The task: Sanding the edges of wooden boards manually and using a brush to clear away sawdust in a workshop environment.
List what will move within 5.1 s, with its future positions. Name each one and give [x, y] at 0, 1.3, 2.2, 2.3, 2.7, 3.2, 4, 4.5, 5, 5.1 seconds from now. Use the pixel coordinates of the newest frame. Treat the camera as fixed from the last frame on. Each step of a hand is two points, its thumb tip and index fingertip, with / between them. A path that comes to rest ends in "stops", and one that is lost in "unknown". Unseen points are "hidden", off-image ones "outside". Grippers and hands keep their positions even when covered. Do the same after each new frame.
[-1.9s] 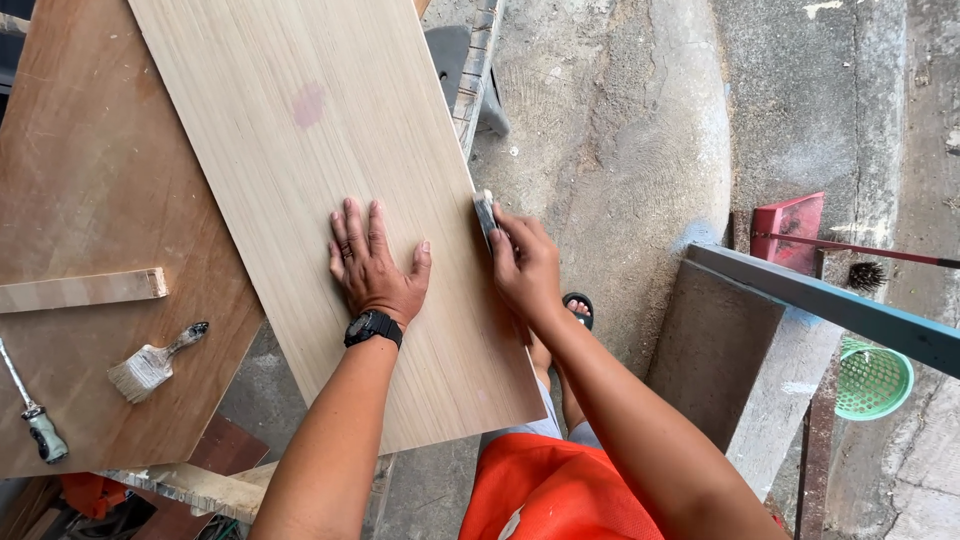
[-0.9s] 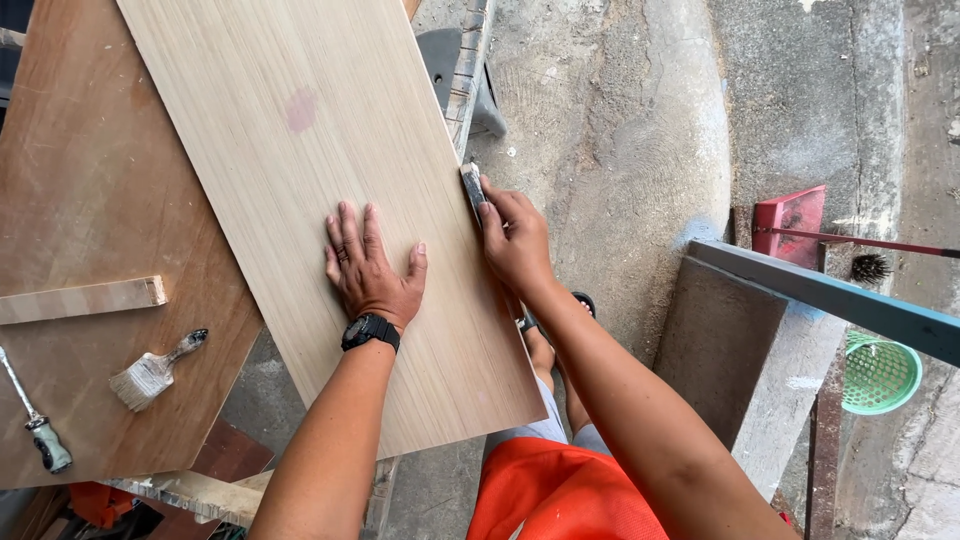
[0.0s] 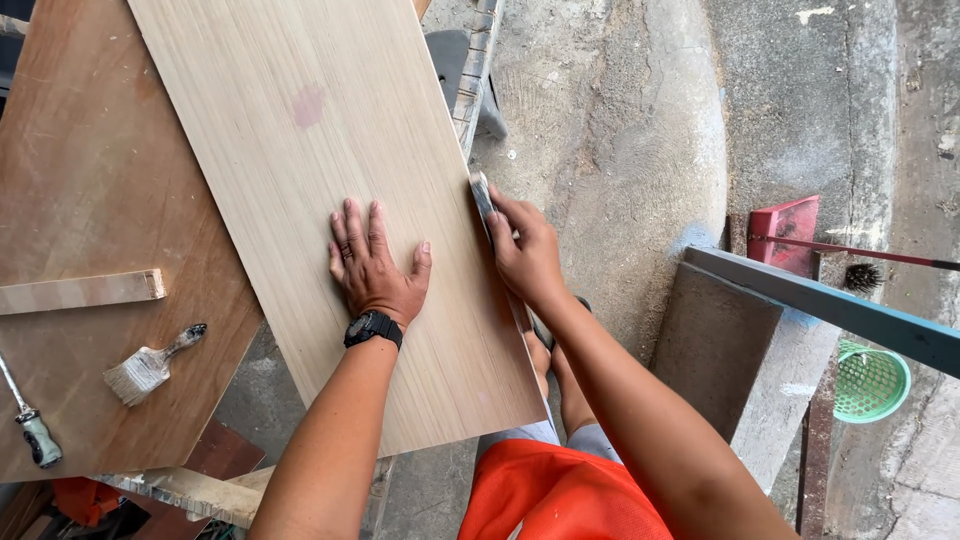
wooden sanding stick with sandpaper: [499, 247] [510, 273] [498, 241] [515, 300] [494, 231] [519, 318] [497, 247] [548, 414] [549, 406] [562, 452]
right hand: [495, 216]/[490, 188] [507, 238]/[502, 211] [495, 215]/[491, 190] [510, 264]/[507, 237] [489, 201]/[486, 177] [514, 283]/[511, 257] [493, 223]/[490, 195] [542, 377]/[539, 350] [543, 370]/[538, 345] [556, 411]/[551, 384]

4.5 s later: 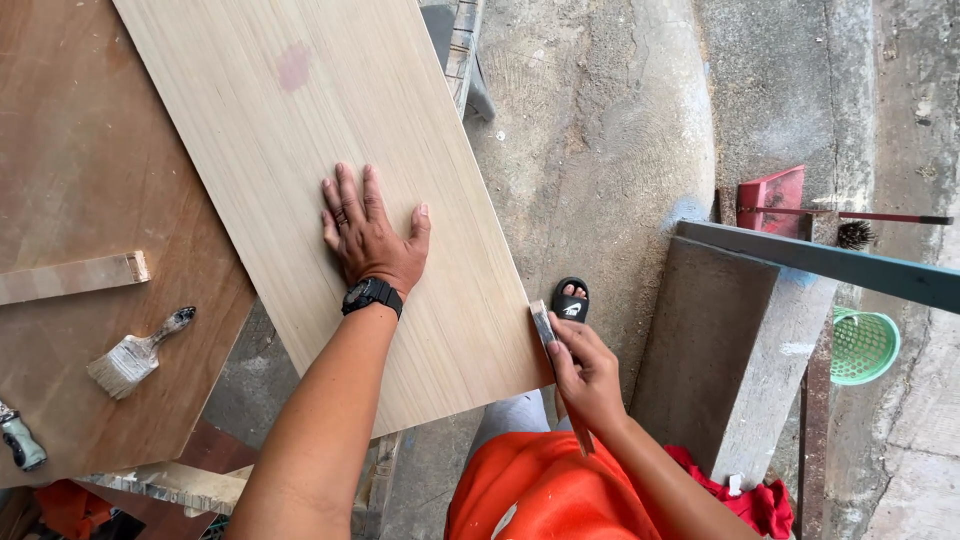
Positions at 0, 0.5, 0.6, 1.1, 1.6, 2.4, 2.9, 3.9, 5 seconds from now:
wooden sanding stick with sandpaper: [561, 375] [561, 367] [576, 413] [556, 355] [501, 209] [524, 274] [499, 212] [538, 319] [520, 269]
right hand: [552, 339]/[548, 310] [553, 332]/[546, 305] [568, 372]/[562, 345] [548, 321]/[544, 294] [495, 178]/[493, 152] [514, 237]/[510, 208] [494, 185]/[490, 156] [530, 282]/[525, 253] [511, 233]/[507, 203]

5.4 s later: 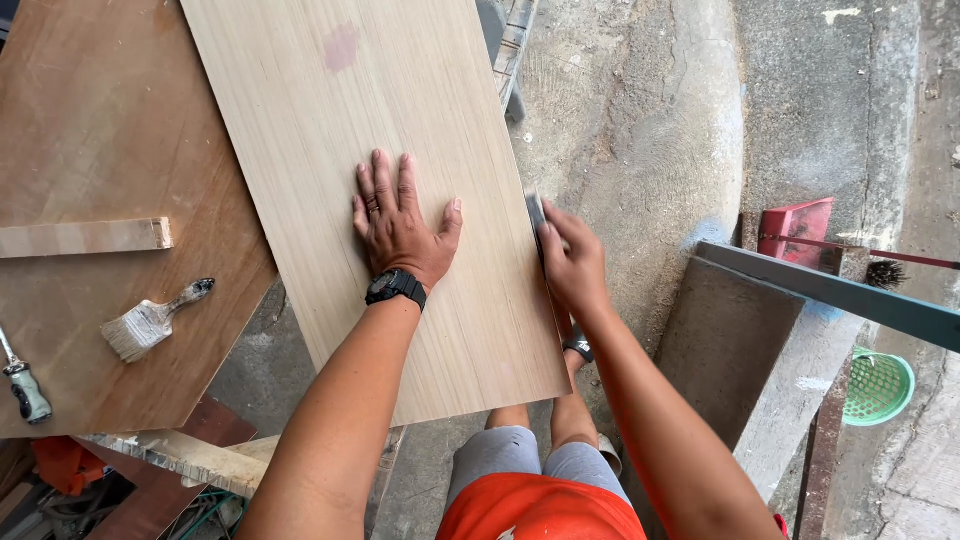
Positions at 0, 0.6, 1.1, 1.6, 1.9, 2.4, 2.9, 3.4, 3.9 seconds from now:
wooden sanding stick with sandpaper: [550, 267] [566, 344] [580, 383] [554, 282] [590, 432] [592, 435] [546, 247] [537, 210] [601, 451]
right hand: [546, 230]/[543, 202] [566, 308]/[563, 278] [575, 350]/[572, 319] [552, 254]/[551, 227] [585, 391]/[584, 361] [586, 393]/[584, 362] [542, 213]/[539, 183] [534, 180]/[533, 151] [596, 412]/[593, 383]

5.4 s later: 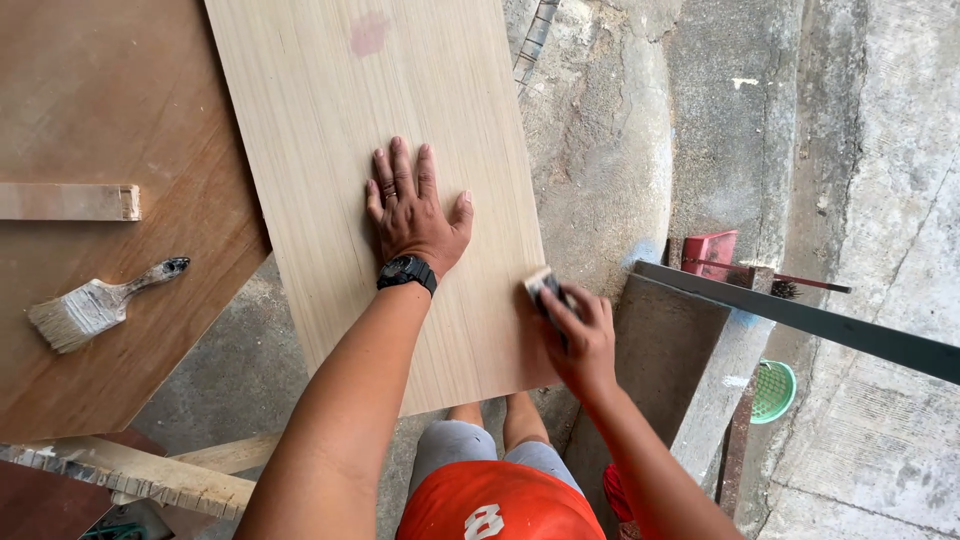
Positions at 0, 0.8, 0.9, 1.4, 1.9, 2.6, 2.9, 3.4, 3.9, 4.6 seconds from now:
wooden sanding stick with sandpaper: [558, 333] [564, 352] [553, 273] [569, 350] [529, 181] [555, 300] [538, 236] [565, 333] [551, 269] [545, 247]
right hand: [541, 313]/[542, 290] [561, 322]/[569, 294] [546, 247]/[555, 220] [559, 321]/[566, 293] [526, 151]/[534, 128] [549, 272]/[554, 249] [527, 213]/[539, 184] [547, 315]/[556, 292] [540, 243]/[549, 213] [541, 220]/[543, 194]

